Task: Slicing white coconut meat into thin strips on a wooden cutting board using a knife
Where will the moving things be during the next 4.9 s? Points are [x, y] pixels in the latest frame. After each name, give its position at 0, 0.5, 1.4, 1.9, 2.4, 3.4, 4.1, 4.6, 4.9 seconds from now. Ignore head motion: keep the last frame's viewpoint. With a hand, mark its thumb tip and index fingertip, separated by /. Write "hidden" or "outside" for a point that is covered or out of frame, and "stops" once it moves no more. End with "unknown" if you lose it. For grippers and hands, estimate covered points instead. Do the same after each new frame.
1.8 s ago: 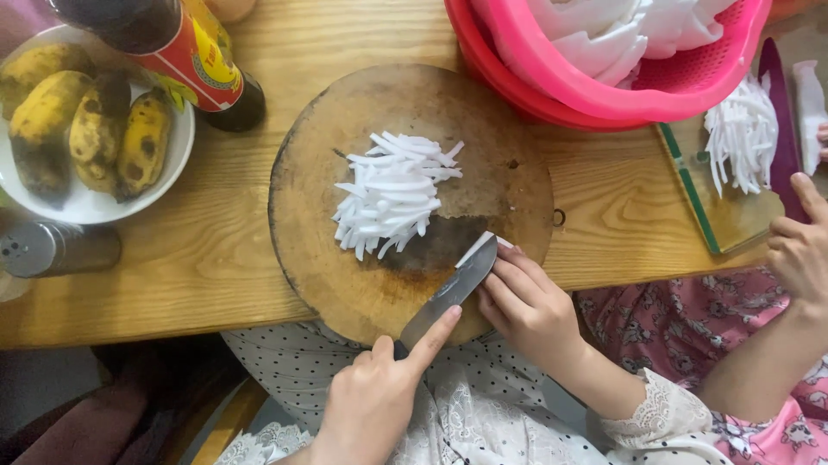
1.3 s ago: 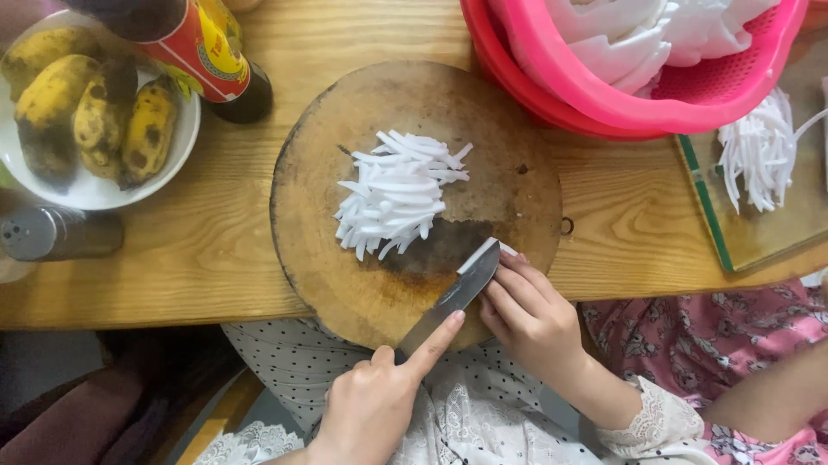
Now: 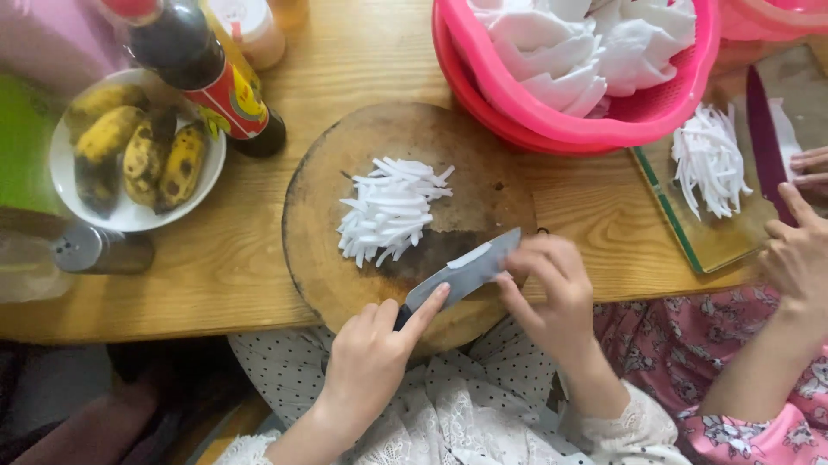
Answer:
steel knife with black handle: [446, 282] [394, 308] [412, 290] [346, 268] [352, 263] [314, 268] stops
triangular piece of white coconut meat: [481, 267] [475, 281] [473, 272] [454, 268] stops
bunch of white coconut strips: [389, 209] [389, 209] [389, 209] [389, 209] [389, 209] [383, 214] [381, 213] [404, 193] [401, 195]
left hand: [374, 323]/[441, 288] [343, 352]/[381, 317] [389, 343]/[390, 295] [350, 313]/[363, 318] [352, 310]/[365, 315] [324, 314]/[341, 332] [321, 316]/[336, 332] [319, 317]/[331, 279] [318, 316]/[334, 280]
right hand: [497, 276]/[505, 264] [417, 222]/[415, 218] [481, 296]/[481, 271] [472, 275]/[461, 262] [471, 274]/[462, 260] [396, 272]/[382, 153] [402, 222]/[385, 182] [419, 188]/[409, 157] [421, 186]/[412, 163]

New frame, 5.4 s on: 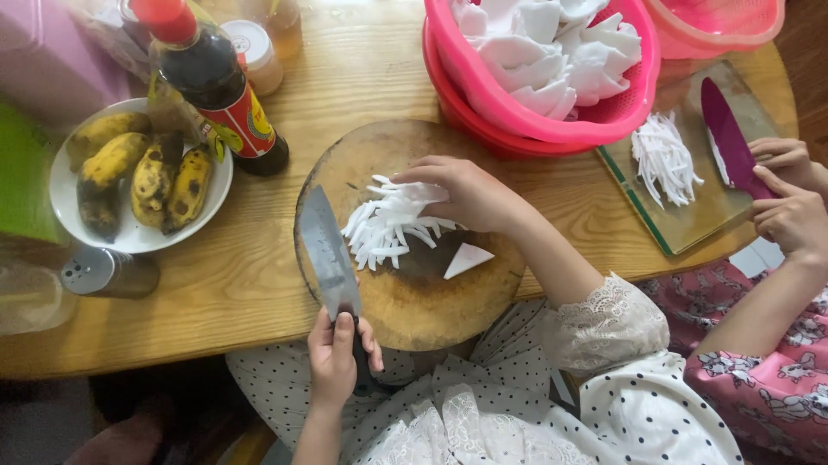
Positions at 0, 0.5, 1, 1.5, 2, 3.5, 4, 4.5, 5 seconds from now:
steel knife with black handle: [333, 267] [334, 269] [339, 269] [364, 268] [428, 279] [430, 318] [434, 310] [444, 291] [445, 273]
left hand: [345, 317]/[362, 319] [346, 317]/[364, 319] [351, 316]/[365, 335] [369, 317]/[378, 323] [401, 343]/[408, 288] [376, 388]/[436, 329] [382, 379]/[441, 317] [398, 346]/[450, 289] [400, 318]/[455, 268]
right hand: [417, 218]/[395, 182] [415, 201]/[431, 189] [449, 200]/[436, 195] [466, 226]/[465, 214] [474, 281]/[463, 266] [471, 302]/[460, 293] [471, 302]/[460, 291] [476, 302]/[463, 289] [472, 293]/[461, 273]

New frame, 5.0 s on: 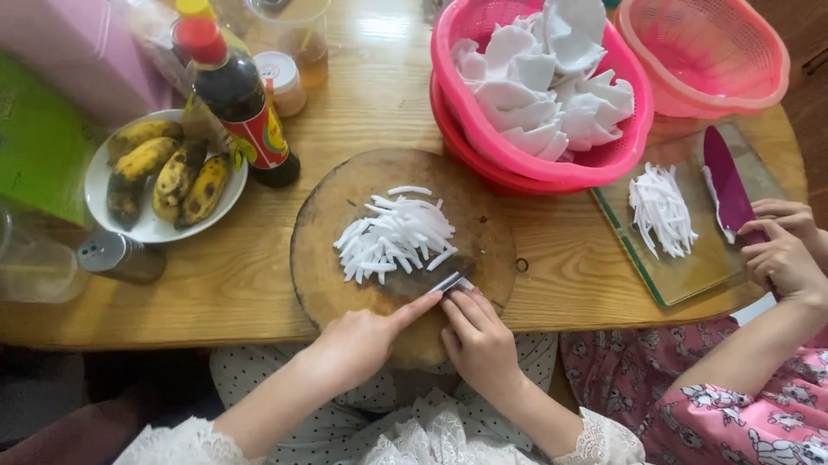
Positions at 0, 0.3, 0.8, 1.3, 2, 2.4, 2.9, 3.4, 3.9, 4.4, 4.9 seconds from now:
steel knife with black handle: [427, 296] [427, 295] [413, 295] [393, 311] [375, 295] [415, 328] [416, 335] [418, 334] [421, 334] [433, 307] [433, 303]
triangular piece of white coconut meat: [463, 284] [465, 284] [458, 289] [451, 295] [455, 287] [454, 277] [446, 283] [446, 279] [451, 276] [455, 281] [460, 286]
left hand: [377, 334]/[438, 293] [382, 334]/[437, 293] [364, 338]/[409, 294] [335, 344]/[389, 305] [352, 352]/[356, 306] [379, 393]/[416, 337] [372, 399]/[417, 346] [366, 404]/[420, 345] [374, 405]/[428, 344] [391, 375]/[440, 313] [393, 360]/[446, 304]
right hand: [453, 320]/[444, 298] [457, 320]/[444, 300] [463, 317]/[448, 294] [425, 274]/[427, 268] [464, 296]/[459, 271] [456, 305]/[451, 295] [452, 299]/[452, 300] [452, 296]/[449, 298] [451, 293]/[449, 299] [453, 297]/[453, 300] [456, 300]/[459, 301]

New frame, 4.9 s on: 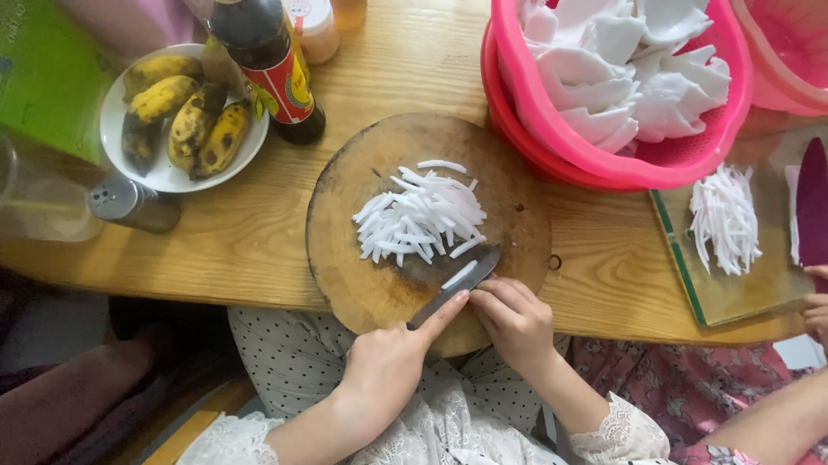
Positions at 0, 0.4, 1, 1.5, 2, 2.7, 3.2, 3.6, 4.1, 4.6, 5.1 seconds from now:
steel knife with black handle: [446, 292] [427, 296] [434, 344] [431, 314] [430, 316] [441, 304] [448, 288] [441, 292] [438, 296] stops
triangular piece of white coconut meat: [479, 283] [483, 289] [471, 283] [482, 278] [483, 277] [488, 274] [489, 273] [489, 277] [490, 274] [493, 274] [497, 270]
left hand: [398, 344]/[460, 297] [357, 335]/[421, 301] [389, 391]/[410, 342] [361, 366]/[433, 325] [364, 373]/[434, 329] [372, 357]/[447, 310] [388, 334]/[458, 289] [409, 333]/[429, 293] [372, 339]/[438, 302] [360, 347]/[444, 308] [366, 351]/[445, 310]
right hand: [472, 296]/[475, 296] [489, 283]/[486, 254] [486, 300]/[483, 282] [464, 315]/[468, 304] [467, 320]/[470, 306] [472, 312]/[469, 298] [474, 309]/[468, 295] [470, 312]/[469, 298] [475, 308]/[472, 288] [482, 310]/[477, 299] [483, 303]/[476, 292]

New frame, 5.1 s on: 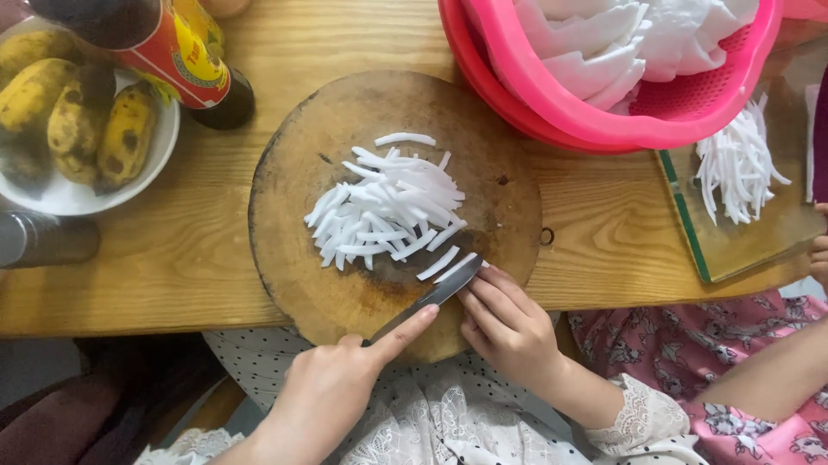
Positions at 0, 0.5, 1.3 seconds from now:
steel knife with black handle: [424, 300] [436, 286] [393, 300]
left hand: [346, 367]/[428, 311] [358, 346]/[445, 289] [329, 344]/[382, 307]
right hand: [470, 306]/[461, 293] [472, 305]/[465, 291] [445, 286]/[436, 273]

